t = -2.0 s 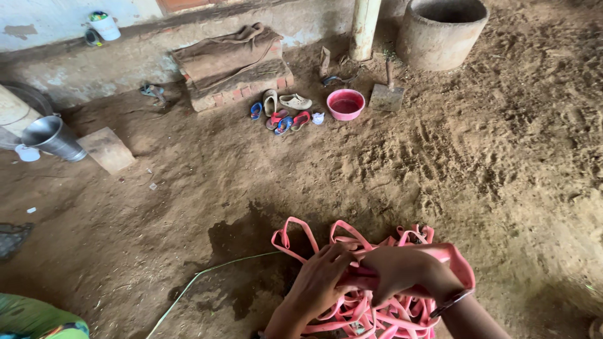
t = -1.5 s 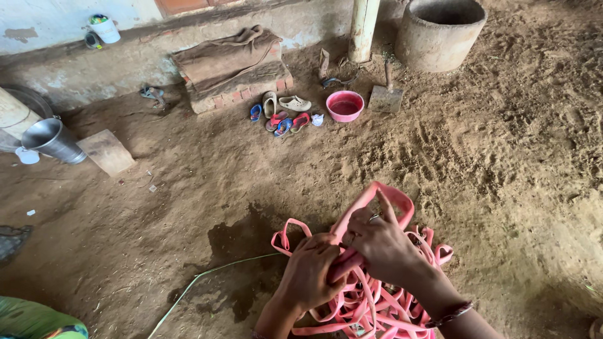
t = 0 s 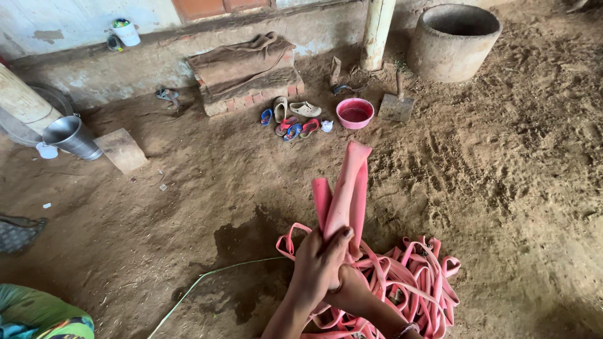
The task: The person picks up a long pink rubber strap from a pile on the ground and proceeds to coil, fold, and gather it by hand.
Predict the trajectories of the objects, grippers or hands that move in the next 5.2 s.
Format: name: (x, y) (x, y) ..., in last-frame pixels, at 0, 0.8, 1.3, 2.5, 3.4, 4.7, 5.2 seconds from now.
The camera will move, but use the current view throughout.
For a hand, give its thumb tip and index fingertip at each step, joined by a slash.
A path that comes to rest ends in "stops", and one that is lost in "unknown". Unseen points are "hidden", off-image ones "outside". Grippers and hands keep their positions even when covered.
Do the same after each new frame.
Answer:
long pink rubber strap: (341, 215) (341, 243) (340, 244) (338, 243) (336, 255) (321, 235) (326, 243)
left hand: (345, 232)/(350, 239) (341, 257)/(323, 260) (337, 258)/(313, 255) (332, 257)/(312, 254) (351, 301)/(341, 225) (307, 222)/(290, 190) (302, 241)/(303, 194)
right hand: (318, 294)/(318, 280) (349, 255)/(358, 239) (342, 249)/(325, 250) (352, 239)/(340, 232) (353, 243)/(341, 243) (314, 267)/(316, 260) (340, 262)/(337, 245)

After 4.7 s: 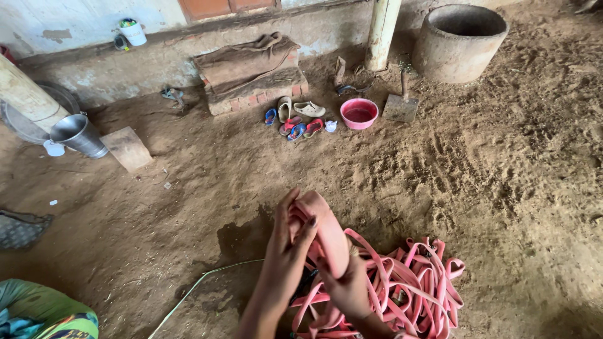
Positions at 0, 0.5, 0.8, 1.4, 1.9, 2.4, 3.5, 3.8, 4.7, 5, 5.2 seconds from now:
long pink rubber strap: (328, 235) (333, 243) (335, 254) (313, 241) (307, 213) (280, 213) (325, 238) (328, 248) (323, 233) (327, 229) (336, 236)
left hand: (314, 222)/(297, 190) (309, 241)/(311, 194) (317, 258)/(314, 233) (294, 236)/(294, 217) (268, 229)/(264, 221) (236, 222)/(230, 221) (294, 255)/(284, 244) (315, 256)/(313, 238) (311, 229)/(298, 221) (301, 227)/(292, 220) (320, 244)/(314, 225)
right hand: (320, 268)/(322, 261) (346, 263)/(344, 245) (335, 272)/(340, 249) (326, 270)/(330, 255) (345, 244)/(349, 236) (319, 268)/(322, 250) (346, 247)/(350, 231) (341, 256)/(344, 237) (325, 263)/(327, 252) (349, 247)/(353, 232) (353, 245)/(357, 228)

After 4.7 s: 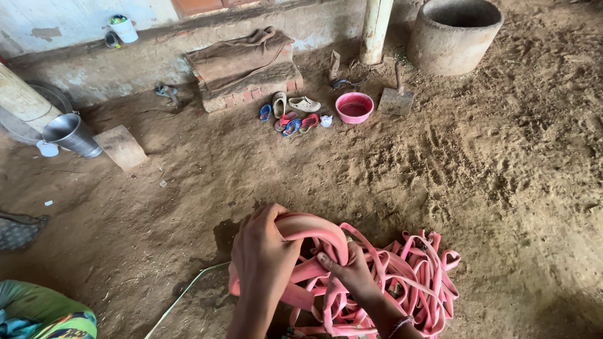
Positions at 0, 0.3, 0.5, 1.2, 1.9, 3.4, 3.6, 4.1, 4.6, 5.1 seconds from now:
long pink rubber strap: (313, 230) (316, 225) (325, 233) (301, 225) (293, 228) (302, 246) (302, 242) (283, 248) (291, 257) (295, 247)
left hand: (299, 226)/(286, 218) (290, 224)/(281, 218) (309, 240)/(302, 222) (281, 223)/(277, 219) (284, 224)/(276, 218) (273, 251)/(273, 231) (271, 248)/(273, 223) (252, 264)/(256, 220) (277, 287)/(294, 251) (269, 271)/(282, 239)
right hand: (317, 260)/(319, 248) (340, 243)/(344, 228) (343, 242)/(347, 224) (326, 306)/(338, 229) (309, 280)/(305, 241) (299, 271)/(324, 223) (309, 265)/(322, 234) (314, 269)/(315, 232) (309, 255)/(304, 231) (309, 274)/(303, 253)

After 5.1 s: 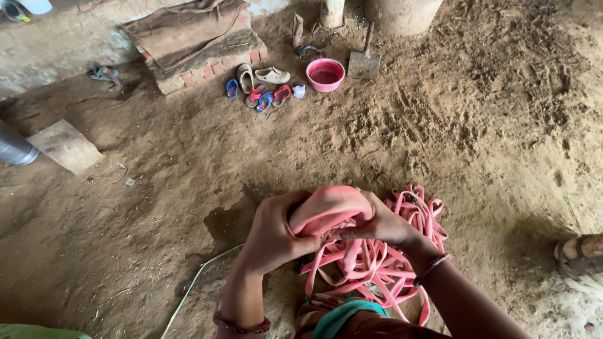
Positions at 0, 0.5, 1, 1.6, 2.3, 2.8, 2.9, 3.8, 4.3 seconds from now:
long pink rubber strap: (330, 211) (321, 210) (333, 217) (319, 204) (333, 214) (333, 214) (332, 213) (338, 217) (333, 208)
left hand: (316, 239)/(321, 205) (322, 236)/(321, 188) (326, 228)/(334, 179) (293, 203)/(291, 171) (329, 234)/(321, 200) (316, 228)/(316, 199) (315, 227)/(313, 198) (338, 234)/(327, 194) (329, 220)/(319, 195)
right hand: (343, 236)/(332, 217) (335, 239)/(325, 219) (329, 240)/(323, 206) (344, 223)/(349, 209) (336, 228)/(332, 186) (330, 227)/(358, 191) (332, 225)/(357, 195) (337, 217)/(341, 185) (343, 215)/(351, 198)

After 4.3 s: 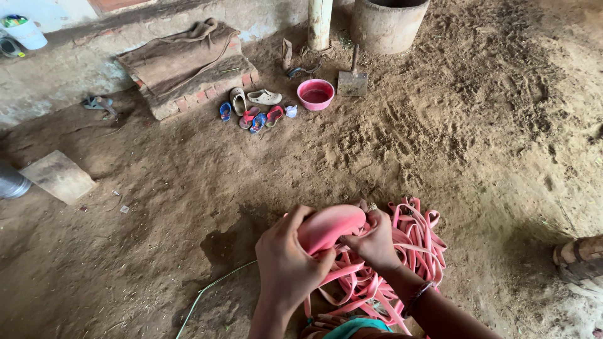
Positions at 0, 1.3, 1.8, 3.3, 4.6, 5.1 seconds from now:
long pink rubber strap: (332, 228) (320, 245) (329, 233) (313, 249) (328, 239) (337, 239)
left hand: (328, 241)/(317, 216) (333, 262)/(316, 232) (329, 255)/(309, 222) (313, 276)/(327, 239) (322, 287)/(325, 237) (344, 271)/(343, 247)
right hand: (342, 234)/(349, 216) (332, 249)/(319, 212) (330, 250)/(345, 203) (332, 244)/(324, 214) (357, 236)/(346, 200) (348, 252)/(333, 209)

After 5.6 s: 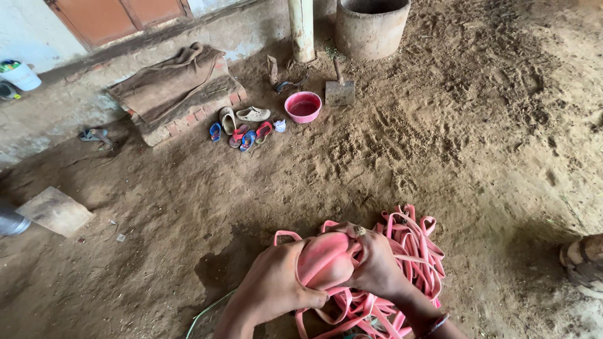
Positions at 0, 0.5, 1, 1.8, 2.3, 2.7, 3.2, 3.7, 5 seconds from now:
long pink rubber strap: (326, 261) (333, 250) (330, 243) (356, 265) (347, 261) (346, 247) (337, 254) (336, 255) (350, 305)
left hand: (323, 302)/(326, 251) (331, 280)/(323, 236) (323, 273)/(317, 229) (358, 298)/(355, 246) (348, 293)/(343, 243) (336, 270)/(332, 225) (316, 259)/(334, 212) (305, 245)/(322, 228) (317, 332)/(352, 264)
right hand: (330, 280)/(335, 231) (362, 261)/(346, 221) (373, 211)/(365, 212) (366, 298)/(346, 210) (360, 282)/(348, 231) (366, 266)/(366, 233) (338, 265)/(349, 214) (320, 267)/(355, 225) (371, 327)/(394, 274)

